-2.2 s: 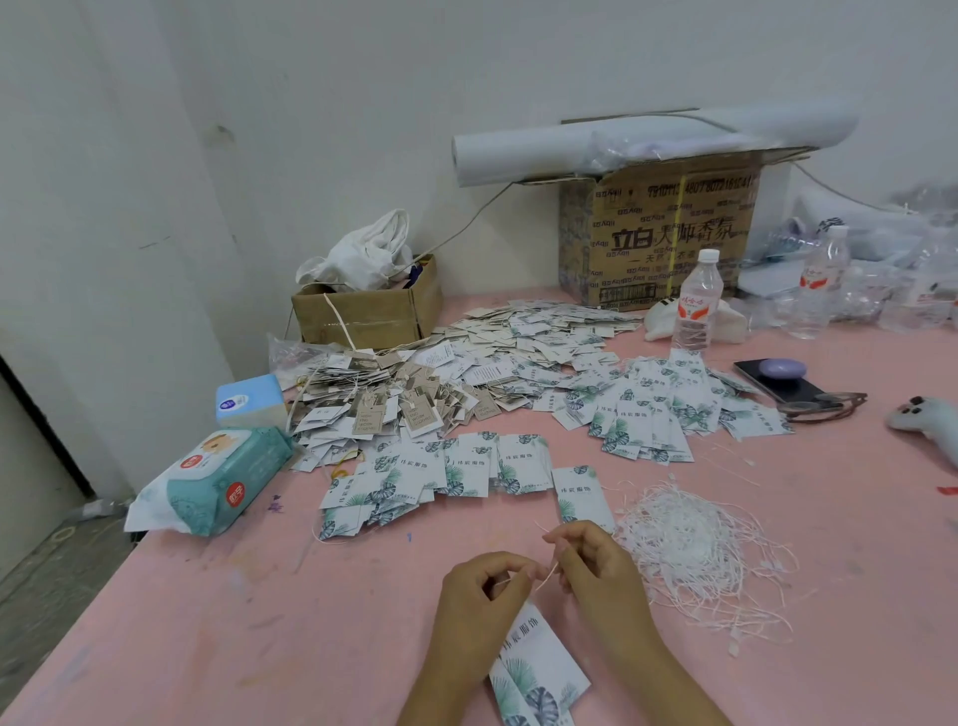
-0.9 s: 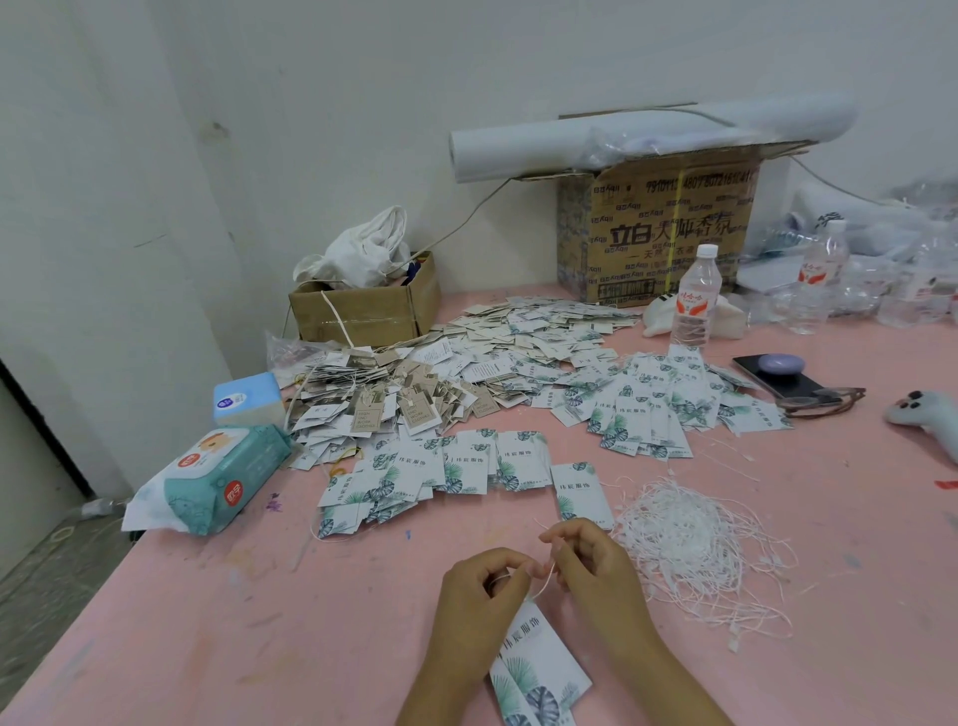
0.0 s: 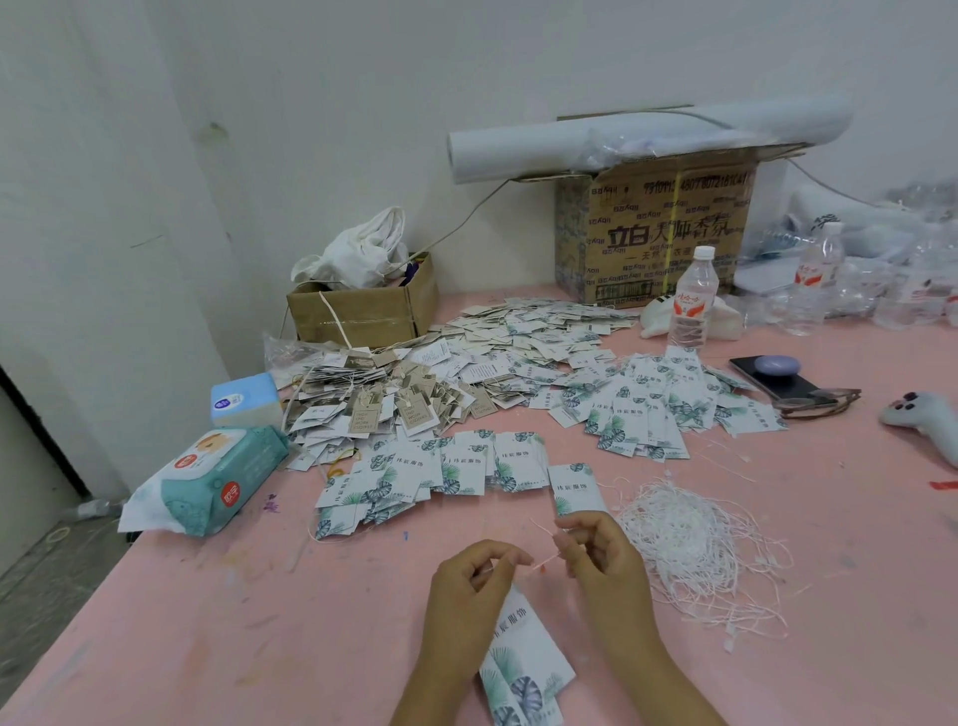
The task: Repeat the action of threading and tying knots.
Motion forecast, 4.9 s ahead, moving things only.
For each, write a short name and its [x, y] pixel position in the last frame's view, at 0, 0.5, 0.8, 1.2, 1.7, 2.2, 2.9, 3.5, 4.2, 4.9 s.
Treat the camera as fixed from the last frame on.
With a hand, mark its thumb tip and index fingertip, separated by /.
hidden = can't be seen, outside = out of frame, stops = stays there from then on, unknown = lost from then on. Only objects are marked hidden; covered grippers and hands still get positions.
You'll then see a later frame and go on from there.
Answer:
pair of white leaf-print tags: [524, 660] [521, 630] [519, 625] [534, 629] [548, 634] [548, 633] [548, 633] [553, 636] [549, 648] [552, 648]
white tag string: [542, 563] [521, 559] [521, 550] [522, 558] [519, 570] [524, 572] [521, 570] [521, 572] [521, 578] [522, 580]
left hand: [513, 551]/[531, 560] [488, 537]/[504, 537] [496, 539]/[501, 529] [521, 555]/[514, 547] [532, 562]/[526, 555] [533, 565]/[527, 560] [526, 561]/[524, 566] [529, 561]/[526, 570] [545, 578]/[523, 573] [543, 583]/[522, 578]
right hand: [552, 537]/[555, 529] [551, 542]/[561, 535] [553, 542]/[557, 533] [537, 549]/[547, 555] [524, 561]/[533, 568] [530, 556]/[536, 569] [528, 554]/[526, 563] [525, 556]/[525, 565] [525, 566]/[530, 570] [522, 565]/[530, 579]

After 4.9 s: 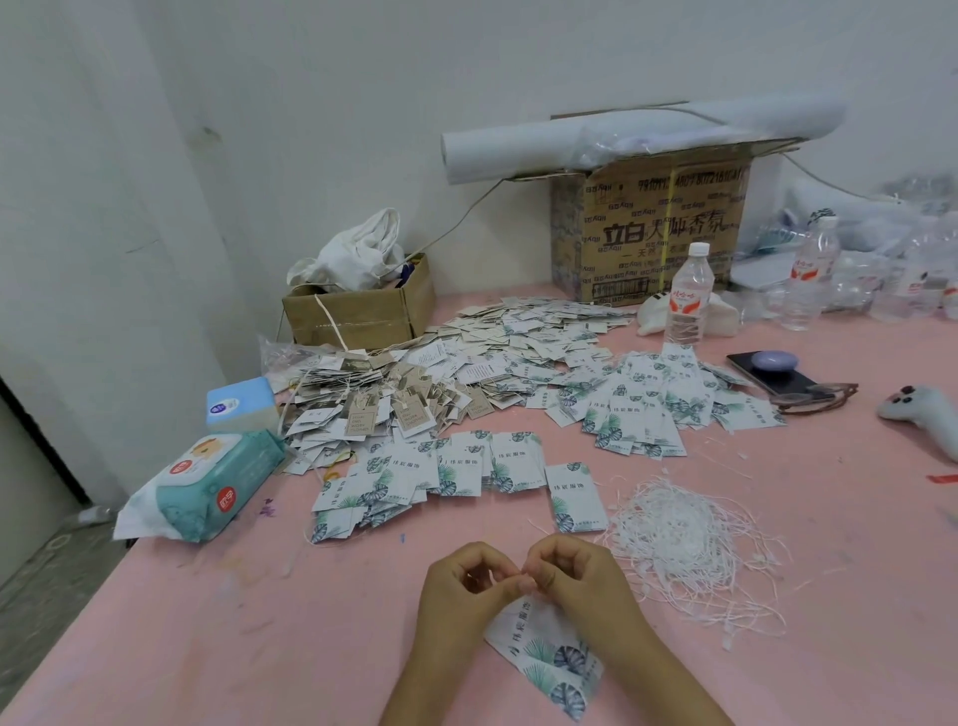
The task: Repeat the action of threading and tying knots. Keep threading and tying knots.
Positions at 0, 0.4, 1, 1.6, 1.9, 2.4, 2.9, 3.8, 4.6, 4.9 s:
pair of white leaf-print tags: [548, 650] [548, 650] [548, 650] [544, 650] [534, 644] [473, 613] [506, 550] hidden hidden hidden
white tag string: [518, 581] [528, 584] [529, 583] [524, 582] [488, 568] [447, 531] [446, 517] hidden hidden hidden
left hand: [539, 584]/[518, 579] [539, 576]/[521, 581] [535, 568]/[520, 580] [532, 572]/[523, 574] [486, 541]/[487, 547] [430, 525]/[450, 516] [415, 530]/[423, 527] [446, 545]/[454, 533] stops
right hand: [517, 566]/[525, 580] [522, 562]/[523, 568] [523, 557]/[524, 565] [519, 559]/[526, 566] [483, 600]/[488, 535] [481, 604]/[480, 548] [525, 562]/[528, 565] [563, 528]/[558, 492] [554, 532]/[554, 521] [566, 558]/[553, 464]

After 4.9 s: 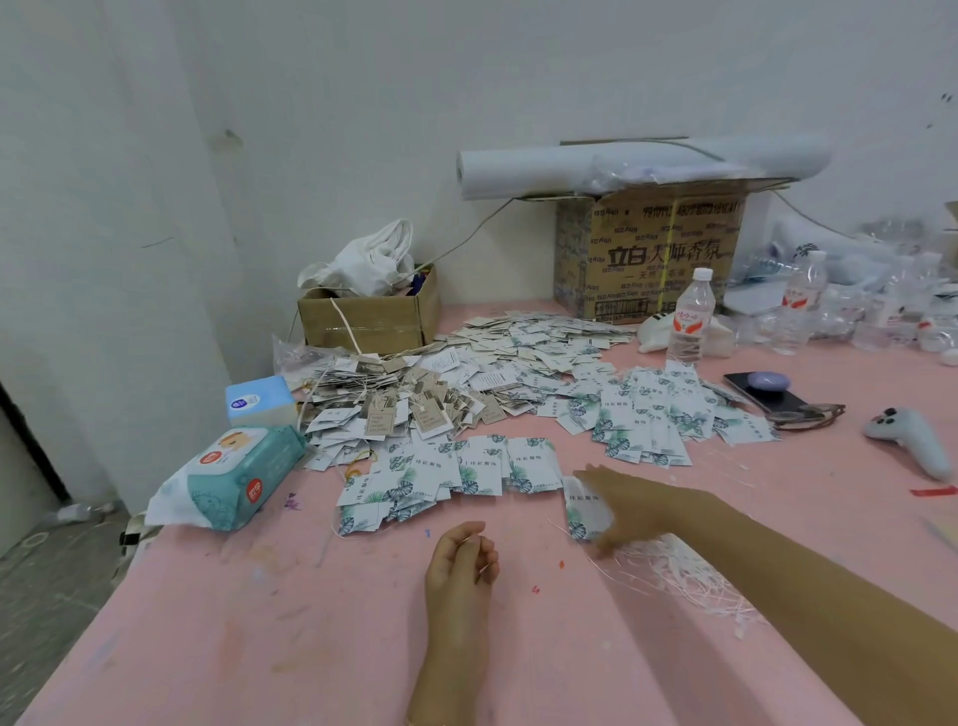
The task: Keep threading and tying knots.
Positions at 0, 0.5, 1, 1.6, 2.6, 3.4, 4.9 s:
wide white leaf-print tag: [590, 506] [588, 506] [588, 506] [589, 509] [510, 530] [472, 543] [506, 563]
narrow white leaf-print tag: [481, 467] [481, 467] [481, 467] [481, 467] [481, 467] [477, 464] [521, 547]
left hand: [479, 545]/[486, 528] [479, 545]/[486, 530] [480, 547]/[487, 530] [479, 547]/[488, 528] [498, 526]/[521, 531] [458, 542]/[450, 511] [509, 564]/[518, 537]
right hand: [586, 555]/[571, 468] [588, 559]/[563, 458] [584, 551]/[565, 460] [593, 542]/[586, 506] [551, 537]/[560, 554] [502, 477]/[481, 467] [569, 564]/[563, 556]

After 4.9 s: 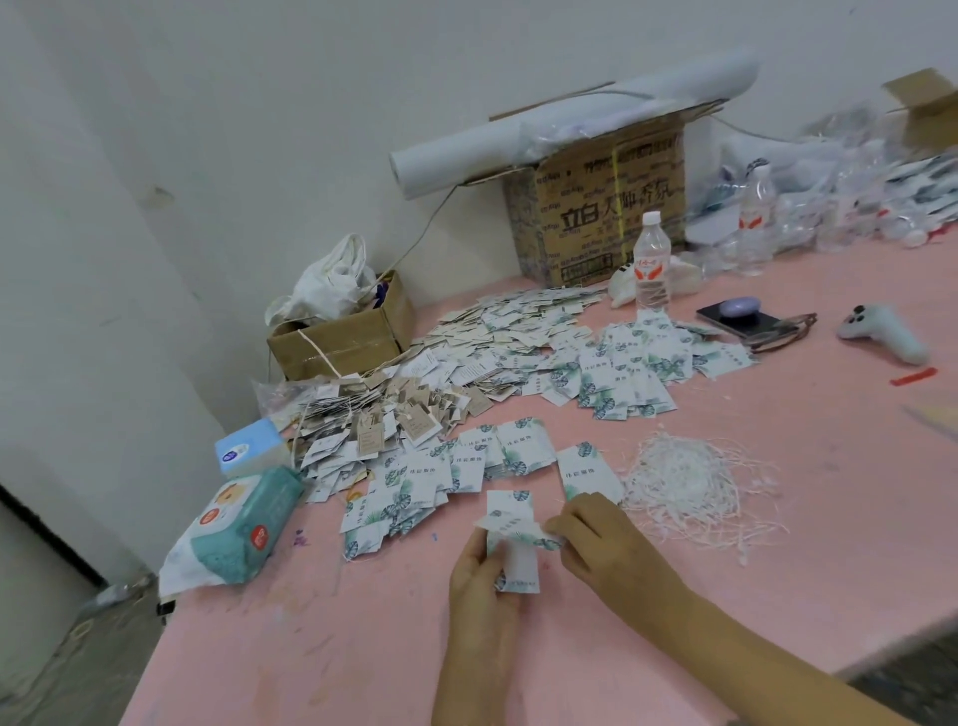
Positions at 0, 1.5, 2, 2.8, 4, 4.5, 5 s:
wide white leaf-print tag: [513, 548] [510, 550] [521, 553] [477, 549] [532, 557] [537, 559] [544, 563]
narrow white leaf-print tag: [519, 530] [506, 549] [520, 551] [476, 549] [530, 556] [535, 558] [542, 561]
white tag string: hidden [637, 472] [529, 518] [534, 514] [574, 503] [563, 517] [560, 520]
left hand: [512, 549]/[517, 520] [512, 537]/[471, 491] [553, 553]/[551, 518] [504, 537]/[496, 517] [539, 548]/[535, 512] [541, 549]/[533, 501] [550, 545]/[547, 503]
right hand: [569, 535]/[560, 530] [643, 470]/[636, 472] [526, 521]/[505, 507] [563, 497]/[563, 501] [584, 488]/[578, 473] [565, 508]/[549, 490] [563, 516]/[555, 506]

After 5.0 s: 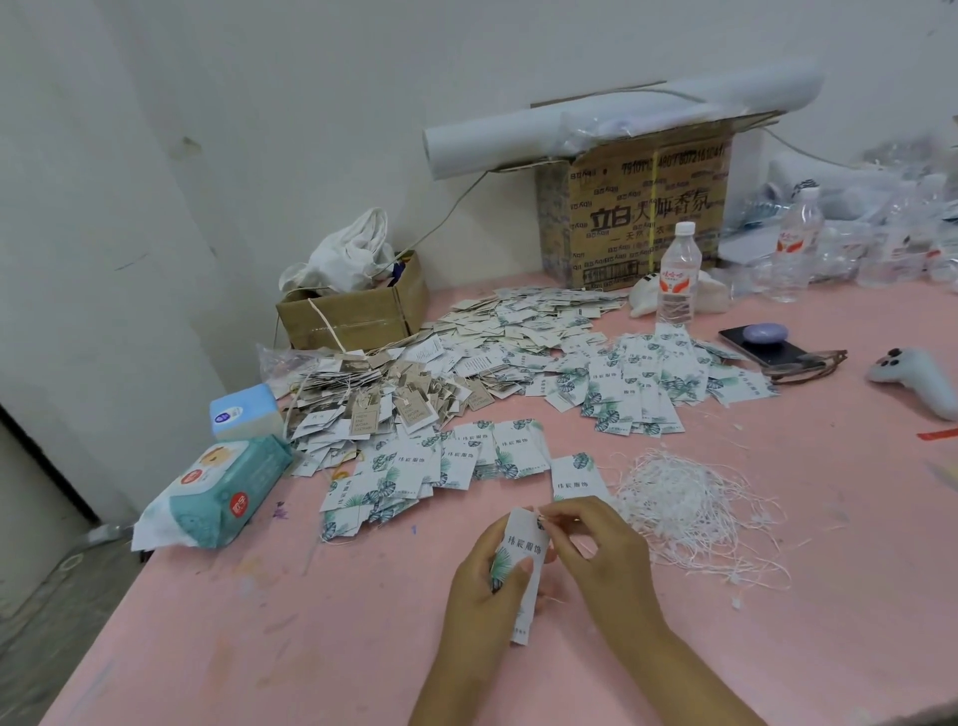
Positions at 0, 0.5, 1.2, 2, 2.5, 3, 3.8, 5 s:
wide white leaf-print tag: [521, 576] [520, 560] [529, 576] [533, 608] [523, 608] [523, 604] [542, 603] [548, 608]
narrow white leaf-print tag: [518, 575] [518, 558] [526, 574] [528, 608] [518, 608] [519, 604] [541, 604] [547, 609]
white tag string: [543, 534] [544, 536] [545, 535] [523, 541] [510, 538] [497, 542] [520, 540] [525, 546]
left hand: [530, 558]/[532, 515] [529, 552]/[535, 503] [538, 566]/[545, 512] [540, 563]/[544, 540] [487, 544]/[501, 547] [428, 536]/[435, 533] [509, 545]/[506, 539] [523, 555]/[526, 549]
right hand: [547, 530]/[540, 519] [544, 533]/[545, 533] [539, 528]/[541, 525] [527, 547]/[534, 535] [529, 542]/[529, 539] [545, 534]/[544, 539] [550, 531]/[545, 521] [528, 546]/[527, 537]

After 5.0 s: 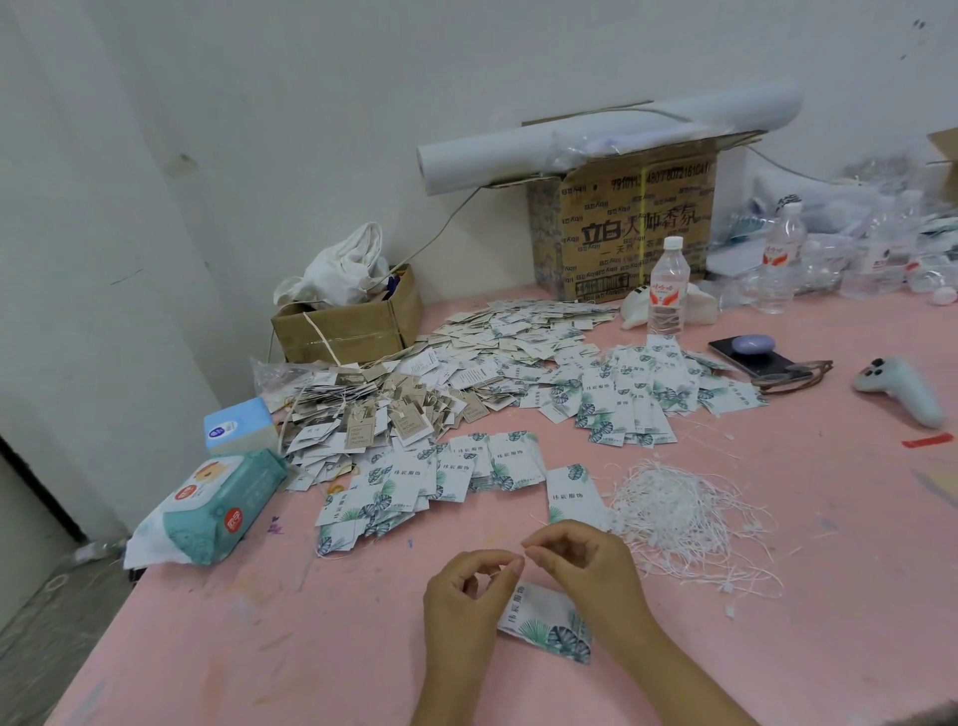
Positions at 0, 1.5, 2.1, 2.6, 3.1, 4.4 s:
right hand: [524, 558]/[523, 549] [522, 554]/[533, 562] [536, 530]/[540, 546] [522, 549]/[534, 560] stops

